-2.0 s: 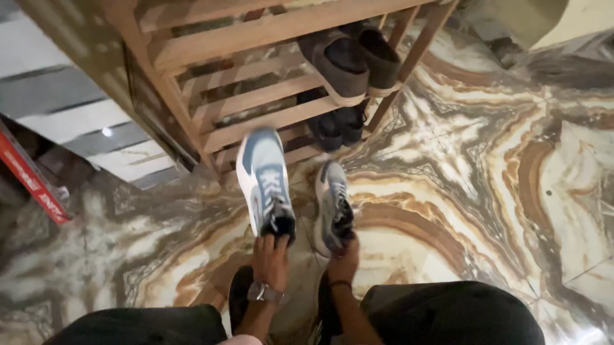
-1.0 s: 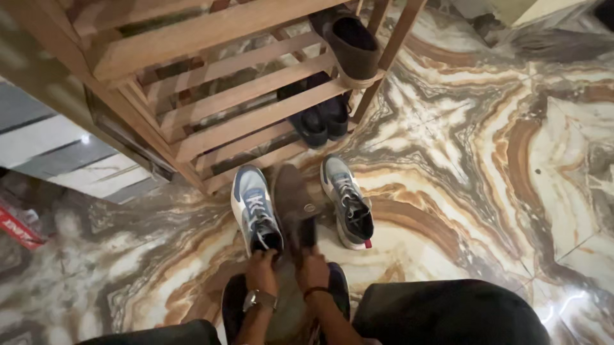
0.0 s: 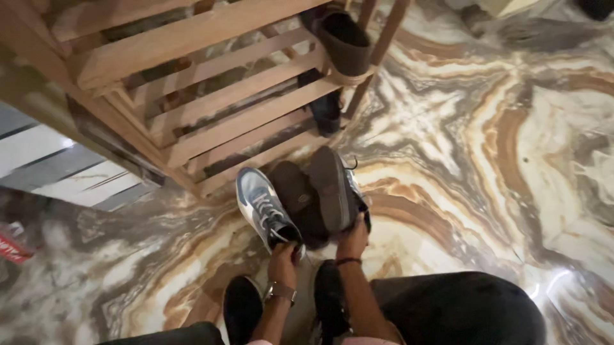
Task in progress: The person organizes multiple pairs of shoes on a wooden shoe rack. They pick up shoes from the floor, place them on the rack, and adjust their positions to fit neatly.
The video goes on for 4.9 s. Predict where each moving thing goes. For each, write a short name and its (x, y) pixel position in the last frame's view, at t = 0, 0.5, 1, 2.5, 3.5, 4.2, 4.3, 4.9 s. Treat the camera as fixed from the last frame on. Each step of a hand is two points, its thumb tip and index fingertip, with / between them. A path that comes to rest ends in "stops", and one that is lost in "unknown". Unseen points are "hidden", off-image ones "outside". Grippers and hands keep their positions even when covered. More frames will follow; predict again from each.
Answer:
blue and white sneaker: (268, 213) (294, 224) (291, 222) (295, 225) (297, 242) stops
brown loafer: (340, 42) (340, 42) (364, 57) (390, 153) stops
black lace-up shoe: (333, 189) (308, 176) (293, 195) stops
black lace-up shoe: (322, 103) (322, 103) (322, 103) (344, 147) (340, 171) (350, 176) stops
left hand: (294, 253)/(296, 242) (318, 255)/(313, 246) (317, 252)/(313, 245) (335, 251)/(323, 236) (245, 181)/(241, 160) (272, 167)/(267, 154) (268, 173)/(265, 158) (257, 180)/(250, 158)
right hand: (348, 219)/(358, 213) (353, 164)/(359, 163) (368, 93)/(378, 98) (369, 158)/(371, 159) (345, 178)/(351, 167) (398, 147)/(404, 140) (405, 167)/(408, 157) (384, 152)/(391, 146)

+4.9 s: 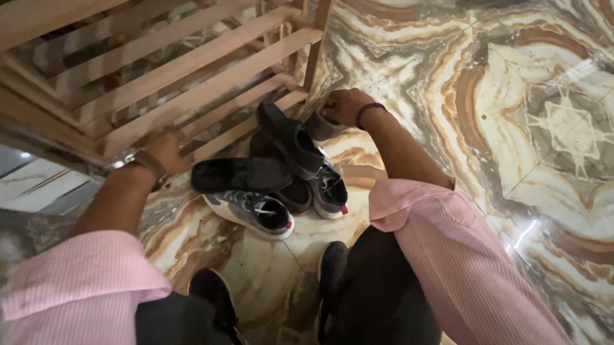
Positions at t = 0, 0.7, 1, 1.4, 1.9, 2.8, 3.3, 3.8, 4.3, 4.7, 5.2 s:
blue and white sneaker: (251, 212) (251, 212) (251, 212) (251, 212) (234, 213) (249, 161) (245, 164) stops
blue and white sneaker: (328, 191) (327, 186) (320, 192) (295, 157) (301, 170) stops
brown loafer: (324, 123) (324, 123) (324, 123) (324, 123) (324, 123) (324, 123) (341, 118) (325, 113) (301, 111) (302, 116) (302, 116)
left hand: (198, 159)/(188, 137) (198, 180)/(191, 161) (201, 180)/(193, 164) (204, 192)/(196, 179) (263, 261)/(262, 240) (226, 162)/(218, 153) (183, 174)/(168, 155) (194, 178)/(188, 155) (194, 189)/(179, 177) (200, 174)/(187, 159) (194, 176)/(180, 153)
right hand: (325, 115)/(333, 109) (341, 202)/(346, 201) (321, 205)/(325, 199) (306, 118)/(299, 125) (360, 131)/(364, 119) (365, 129)/(369, 121) (329, 158)/(328, 158) (335, 94)/(338, 93) (330, 125)/(333, 120) (341, 132)/(341, 122) (333, 138)/(333, 127)

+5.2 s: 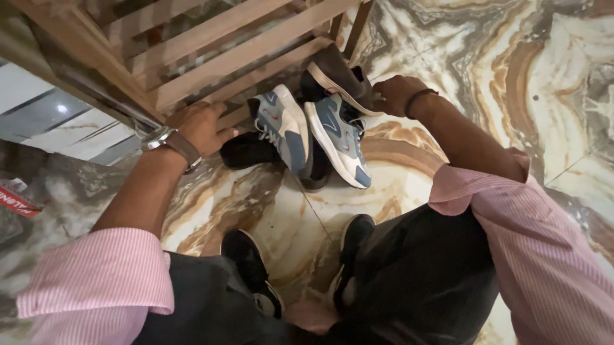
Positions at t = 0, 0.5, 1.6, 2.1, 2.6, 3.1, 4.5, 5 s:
blue and white sneaker: (285, 128) (285, 128) (285, 128) (285, 128) (285, 128) (310, 85) (310, 130) (310, 130)
blue and white sneaker: (339, 140) (332, 150) (414, 111) (443, 116) (443, 116) (443, 116) (485, 119) (403, 104)
black lace-up shoe: (250, 150) (250, 150) (250, 150) (250, 150) (251, 149) (285, 131) (255, 151) (255, 151)
left hand: (234, 133)/(221, 109) (210, 131)/(195, 106) (217, 132)/(204, 112) (229, 144)/(218, 134) (254, 160)/(244, 151) (274, 122)/(266, 116) (236, 142)/(226, 127) (245, 134)/(240, 117)
right hand: (376, 105)/(375, 94) (342, 148)/(343, 131) (398, 74)/(398, 70) (407, 81)/(410, 78) (418, 98)/(415, 94) (424, 93)/(429, 91) (467, 137)/(469, 131) (407, 124)/(414, 128)

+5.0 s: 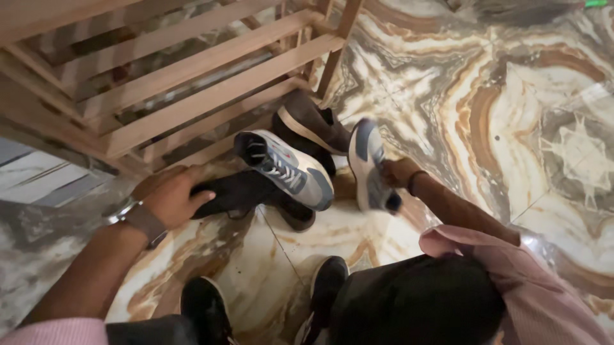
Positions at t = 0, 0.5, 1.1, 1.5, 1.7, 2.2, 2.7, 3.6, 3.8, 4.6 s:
blue and white sneaker: (371, 167) (309, 131) (328, 127) (330, 133) (325, 132) (266, 164) (267, 159) (281, 148) (279, 149) (273, 120)
left hand: (210, 197)/(205, 177) (208, 193)/(198, 178) (197, 186)/(189, 170) (193, 179)/(181, 160) (190, 180)/(177, 162) (193, 185)/(178, 170) (195, 176)/(195, 148) (195, 182)/(193, 161) (193, 182)/(190, 159) (189, 178)/(184, 156)
right hand: (380, 170)/(387, 172) (326, 151)/(332, 145) (361, 160)/(366, 152) (346, 156)/(356, 143) (339, 143)/(351, 137) (291, 136)/(300, 128) (299, 150)/(305, 146) (294, 170)/(293, 168) (285, 165)/(286, 162) (297, 109)/(290, 118)

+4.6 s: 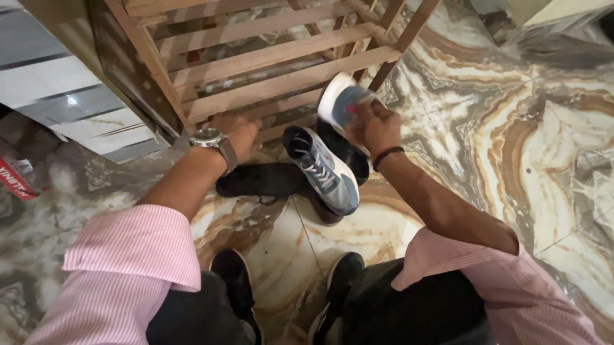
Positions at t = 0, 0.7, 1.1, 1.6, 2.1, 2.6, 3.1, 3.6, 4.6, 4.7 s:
blue and white sneaker: (322, 170) (322, 170) (322, 170) (322, 170) (322, 170) (322, 170) (322, 170) (322, 170) (336, 171) (333, 170)
blue and white sneaker: (347, 105) (324, 70) (340, 60) (340, 61) (342, 62) (349, 59) (366, 40) stops
right hand: (361, 103)/(352, 112) (319, 120)/(318, 116) (378, 83)/(396, 61) (395, 86)/(407, 73) (399, 81)/(405, 82) (371, 97)/(385, 98) (386, 85)/(404, 68) (333, 168)/(330, 155) (331, 161)/(335, 157) (332, 162)/(334, 154)

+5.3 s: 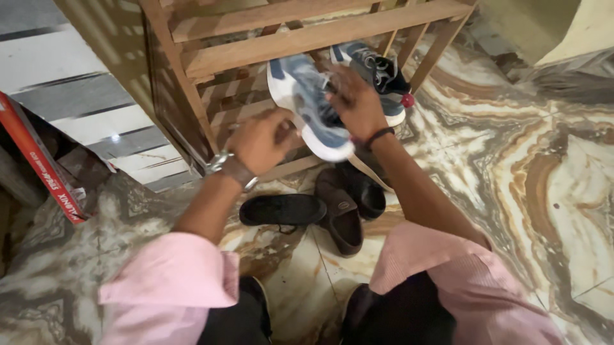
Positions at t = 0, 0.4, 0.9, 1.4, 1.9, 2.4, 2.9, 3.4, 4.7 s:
blue and white sneaker: (308, 105) (329, 92) (365, 63) (374, 51) (376, 51) (372, 46) (349, 77) stops
blue and white sneaker: (376, 77) (375, 81) (394, 68) (402, 57) (403, 55) (403, 51) (393, 70) stops
black lace-up shoe: (282, 210) (282, 210) (282, 210) (282, 210) (282, 210) (282, 210) (282, 210) (282, 210) (297, 234)
left hand: (294, 137)/(288, 119) (352, 141)/(313, 90) (367, 117)/(340, 72) (378, 111)/(349, 61) (378, 111)/(350, 63) (378, 109)/(346, 60) (304, 177)/(300, 147) (298, 288)/(297, 278) (288, 253)/(280, 250)
right hand: (330, 98)/(336, 80) (385, 116)/(420, 93) (380, 100)/(408, 90) (385, 95)/(415, 83) (389, 95)/(415, 84) (387, 98)/(416, 85) (360, 180)/(372, 172) (295, 276)/(297, 268) (305, 263)/(310, 259)

